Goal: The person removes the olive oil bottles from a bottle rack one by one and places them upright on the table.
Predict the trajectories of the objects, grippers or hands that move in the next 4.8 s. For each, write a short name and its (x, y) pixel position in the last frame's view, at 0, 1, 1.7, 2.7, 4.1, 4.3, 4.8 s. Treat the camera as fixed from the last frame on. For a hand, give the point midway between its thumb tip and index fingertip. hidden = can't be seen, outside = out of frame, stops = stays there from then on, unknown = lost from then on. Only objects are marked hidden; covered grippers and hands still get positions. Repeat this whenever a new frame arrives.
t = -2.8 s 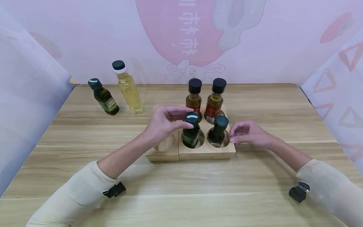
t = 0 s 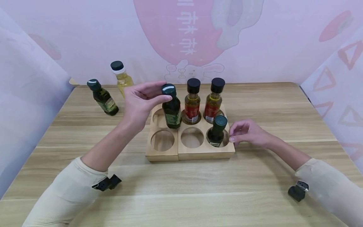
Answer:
dark green olive oil bottle with green label: (171, 108) (162, 98) (158, 91) (156, 86) (164, 91) stops
left hand: (163, 90) (152, 78) (148, 73) (147, 68) (157, 77) stops

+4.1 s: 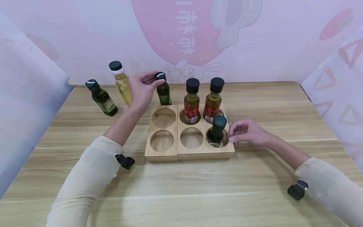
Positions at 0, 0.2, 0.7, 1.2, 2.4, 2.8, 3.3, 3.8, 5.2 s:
dark green olive oil bottle with green label: (163, 91) (164, 91) (165, 93) (164, 93) (167, 99) stops
left hand: (156, 77) (157, 77) (158, 79) (157, 79) (160, 77) (171, 84) (182, 89) (186, 87) (187, 86)

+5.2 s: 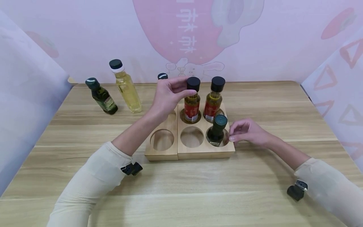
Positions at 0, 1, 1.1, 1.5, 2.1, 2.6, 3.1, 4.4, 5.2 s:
oil bottle with red label and black cap: (192, 102) (191, 96) (191, 95) (190, 91) (188, 86) (185, 80) (185, 77) (193, 85) (193, 87)
left hand: (188, 85) (186, 79) (186, 78) (182, 72) (182, 65) (178, 60) (178, 59) (190, 67) (190, 71)

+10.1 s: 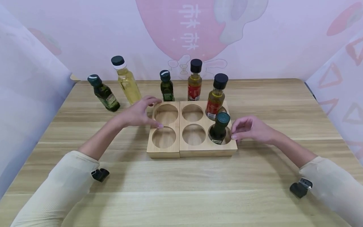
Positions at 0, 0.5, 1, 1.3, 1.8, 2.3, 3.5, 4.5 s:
right hand: (225, 136) (226, 136) (230, 128) (227, 124) (216, 120) (210, 123) (211, 122) (214, 118)

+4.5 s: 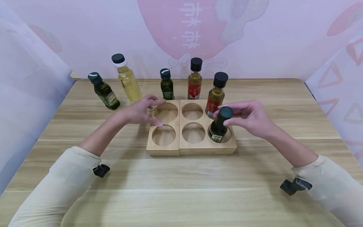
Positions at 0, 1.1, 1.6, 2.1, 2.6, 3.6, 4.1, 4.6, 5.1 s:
dark green olive oil bottle with pale label: (220, 125) (229, 119) (235, 114) (241, 111) (244, 105) (246, 100) (245, 96) (244, 93) (241, 94)
right hand: (213, 117) (226, 106) (234, 99) (240, 94) (244, 89) (246, 82) (245, 78) (243, 76) (239, 77)

